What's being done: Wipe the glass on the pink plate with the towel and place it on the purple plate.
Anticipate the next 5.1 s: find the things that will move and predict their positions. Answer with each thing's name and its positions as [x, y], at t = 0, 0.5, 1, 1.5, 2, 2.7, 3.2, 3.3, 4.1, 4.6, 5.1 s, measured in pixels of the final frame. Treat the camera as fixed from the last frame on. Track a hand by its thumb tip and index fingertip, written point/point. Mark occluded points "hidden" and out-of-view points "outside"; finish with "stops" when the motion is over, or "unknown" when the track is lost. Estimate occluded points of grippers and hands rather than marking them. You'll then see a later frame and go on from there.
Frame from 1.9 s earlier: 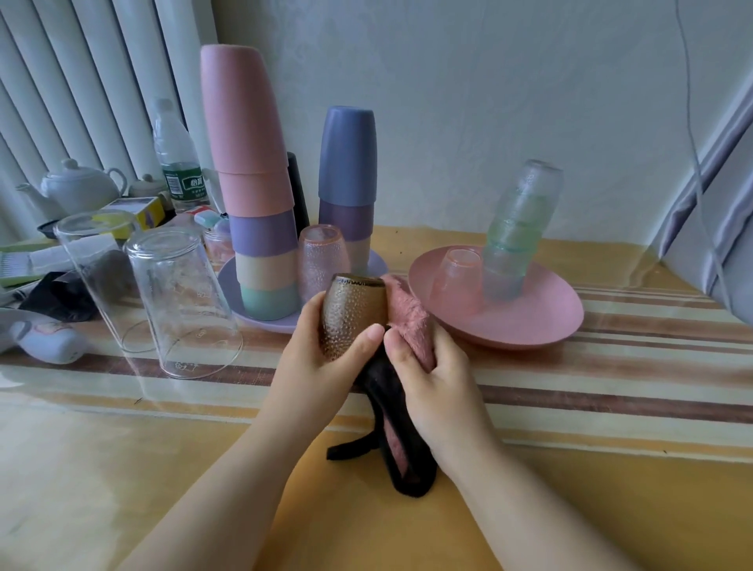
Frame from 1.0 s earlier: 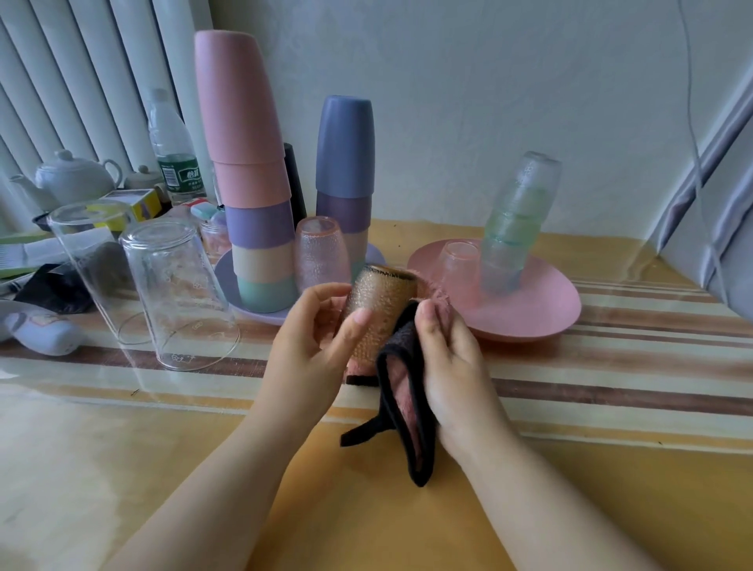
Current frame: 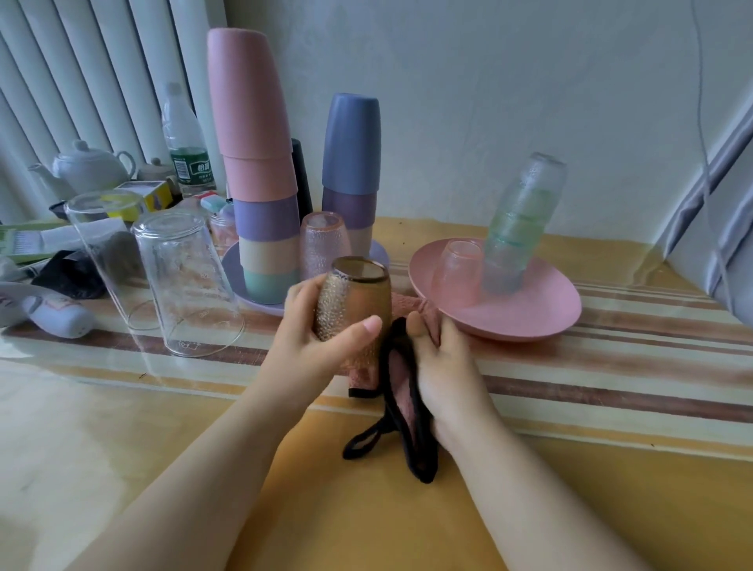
pink towel with black trim: [402, 377] [399, 352] [400, 355] [410, 355] [472, 359] [470, 356] [407, 353] [427, 346] [389, 379] [440, 345] [404, 371]
amber textured glass: [353, 308] [315, 186] [329, 214] [326, 215] [326, 222] stops
pink textured glass: [459, 272] [459, 272] [459, 272] [459, 272] [459, 272] [446, 267] [386, 321] [398, 327] [377, 294] [403, 325] [378, 309]
left hand: [381, 327]/[358, 283] [342, 197]/[288, 162] [350, 220]/[296, 207] [351, 223]/[287, 197] [467, 289]/[430, 245] [468, 290]/[423, 242] [406, 351]/[404, 305] [418, 353]/[415, 313] [377, 296]/[371, 275] [380, 308]/[417, 323] [368, 305]/[363, 286]
right hand: [409, 310]/[395, 311] [419, 311]/[416, 307] [420, 312]/[416, 302] [428, 309]/[421, 306] [497, 306]/[485, 319] [494, 294]/[480, 292] [421, 288]/[417, 278] [451, 276]/[425, 283] [359, 326]/[387, 279] [451, 273]/[403, 283] [408, 295]/[399, 289]

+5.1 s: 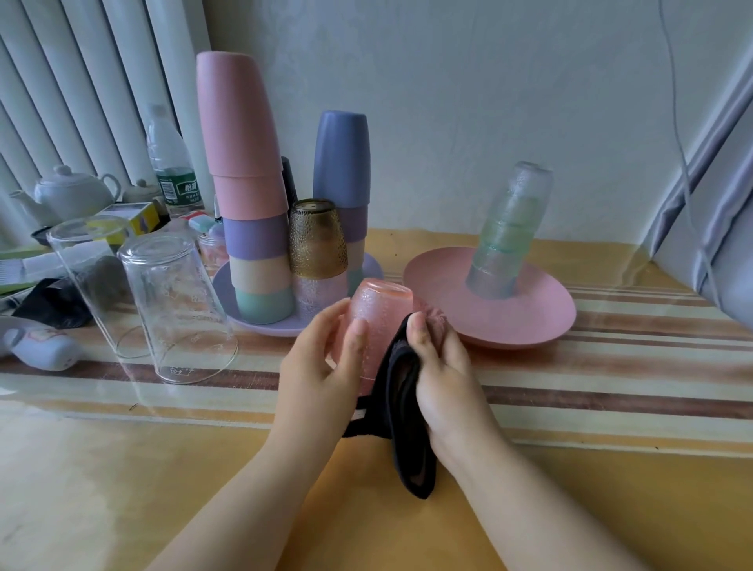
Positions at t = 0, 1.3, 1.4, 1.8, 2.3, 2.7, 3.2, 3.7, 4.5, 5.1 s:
pink towel with black trim: [405, 389] [405, 378] [417, 367] [415, 388] [394, 400] [419, 375] [385, 399] [411, 367] [406, 371] [445, 353]
pink textured glass: [375, 326] [374, 333] [382, 353] [375, 337] [359, 322] [383, 362] [351, 319] [305, 283] [319, 194] [316, 210]
left hand: [365, 323]/[359, 303] [389, 334]/[384, 319] [401, 343]/[403, 340] [359, 311]/[383, 308] [375, 319]/[367, 304] [411, 364]/[388, 319] [376, 327]/[360, 306] [343, 288]/[283, 260] [345, 199]/[288, 182] [392, 239]/[370, 215]
right hand: [405, 310]/[395, 304] [408, 312]/[395, 313] [429, 305]/[406, 316] [413, 306]/[385, 308] [388, 329]/[383, 315] [425, 308]/[400, 319] [390, 319]/[379, 316] [430, 320]/[438, 304] [427, 323]/[426, 311] [476, 296]/[472, 295]

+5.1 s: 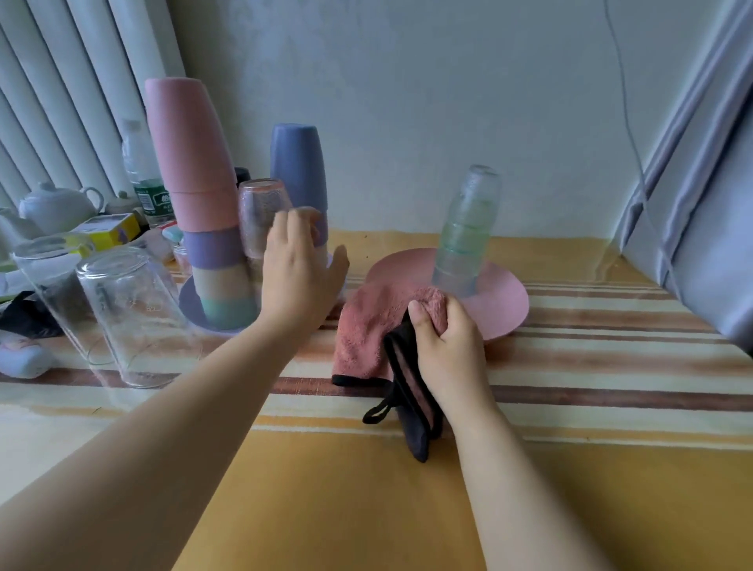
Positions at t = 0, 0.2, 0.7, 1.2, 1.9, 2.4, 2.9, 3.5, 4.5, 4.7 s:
pink towel with black trim: [386, 353] [441, 345] [446, 349] [446, 348] [429, 350] [344, 373] [334, 400] [346, 391] stops
clear textured glass: [478, 195] [478, 195] [476, 197] [470, 188] [363, 305] [319, 324] [309, 324] [324, 334] [322, 328] [331, 331]
left hand: [334, 246]/[314, 223] [406, 252]/[390, 233] [495, 225]/[461, 201] [485, 213]/[456, 193] [389, 340]/[356, 294] [337, 357]/[341, 330] [302, 339]/[328, 319] [333, 341]/[340, 315] [334, 351]/[323, 307] [341, 352]/[332, 309]
right hand: [412, 299]/[414, 296] [478, 293]/[473, 301] [486, 299]/[479, 311] [487, 296]/[482, 309] [440, 291]/[436, 308] [332, 319]/[361, 267] [339, 321]/[329, 315] [361, 318]/[348, 312] [342, 308]/[340, 301] [337, 314]/[341, 308]

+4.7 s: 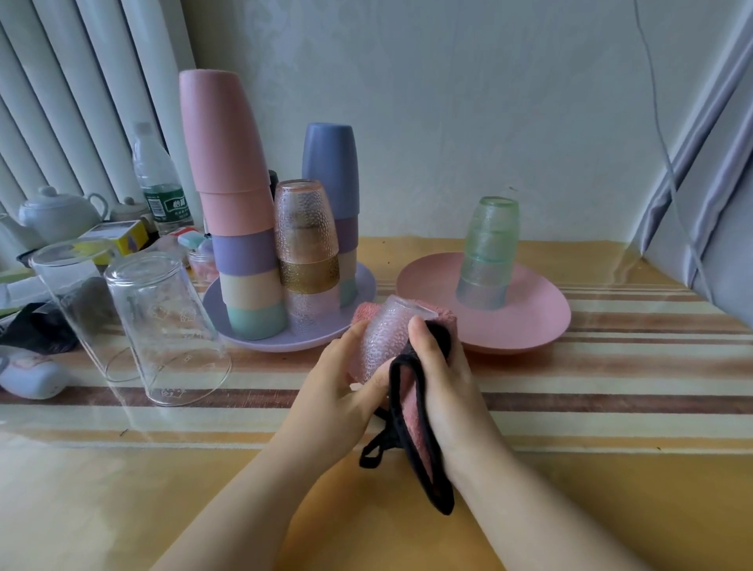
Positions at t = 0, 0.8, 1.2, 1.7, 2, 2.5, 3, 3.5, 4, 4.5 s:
pink towel with black trim: [409, 400] [426, 380] [423, 374] [400, 413] [396, 399] [421, 382] [397, 409] [402, 388] [403, 386] [406, 383]
clear textured glass: [388, 339] [391, 354] [390, 363] [368, 339] [354, 334] [387, 381] [366, 336] [313, 303] [294, 128] [300, 180]
left hand: [405, 361]/[380, 315] [356, 335]/[373, 332] [403, 354]/[405, 346] [359, 325]/[369, 309] [346, 317]/[342, 312] [399, 366]/[401, 366] [358, 338]/[372, 320] [355, 325]/[305, 286] [327, 138]/[262, 117] [324, 181]/[267, 180]
right hand: [405, 319]/[398, 313] [438, 308]/[420, 335] [416, 313]/[405, 336] [406, 324]/[385, 329] [390, 332]/[384, 332] [414, 314]/[396, 340] [408, 326]/[383, 326] [403, 337]/[405, 335] [407, 340]/[416, 342] [408, 337]/[418, 343]

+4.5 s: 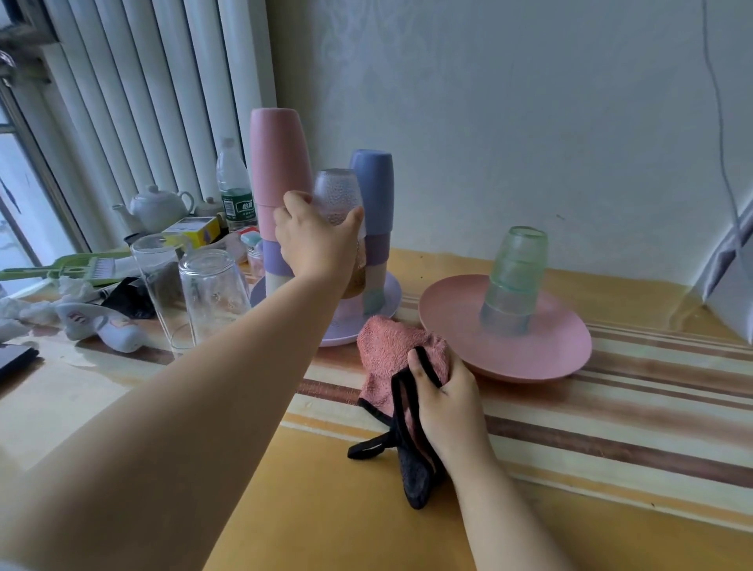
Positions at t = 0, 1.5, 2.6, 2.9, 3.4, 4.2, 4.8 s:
pink towel with black trim: [400, 391] [496, 378] [448, 369] [381, 439] [433, 382] [415, 419] [392, 401]
green textured glass: [521, 258] [517, 260] [368, 340] [345, 335] [345, 323] [399, 371] [375, 338]
left hand: [356, 204]/[311, 200] [527, 290]/[504, 257] [386, 374]/[370, 338] [356, 360]/[354, 340] [347, 336]/[347, 331] [398, 397]/[412, 376] [367, 339]/[364, 317]
right hand: [409, 350]/[415, 357] [544, 330]/[541, 327] [453, 333]/[455, 320] [399, 326]/[392, 371] [440, 364]/[430, 344] [458, 318]/[404, 334] [423, 324]/[419, 302]

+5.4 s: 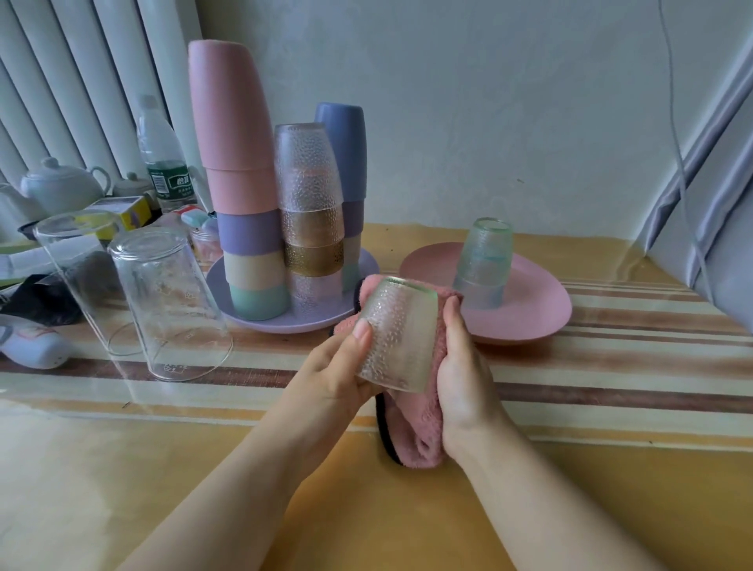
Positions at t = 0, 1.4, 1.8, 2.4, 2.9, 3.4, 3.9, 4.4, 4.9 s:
pink towel with black trim: [418, 400] [405, 397] [407, 409] [409, 396] [399, 405] [430, 391] [411, 404] [420, 391] [454, 388]
green textured glass: [398, 333] [376, 322] [378, 340] [377, 329] [354, 317] [396, 345] [368, 333] [317, 321] [340, 340]
left hand: [374, 325]/[403, 323] [340, 301]/[345, 306] [400, 355]/[378, 318] [361, 314]/[373, 320] [382, 329]/[346, 286] [392, 342]/[404, 331] [391, 366]/[375, 319] [352, 339]/[306, 312] [365, 364]/[323, 330]
right hand: [436, 293]/[383, 301] [427, 299]/[409, 292] [423, 313]/[424, 287] [404, 304]/[372, 303] [387, 324]/[381, 289] [443, 283]/[411, 282] [404, 312]/[391, 299] [421, 325]/[417, 311] [459, 315]/[456, 296]

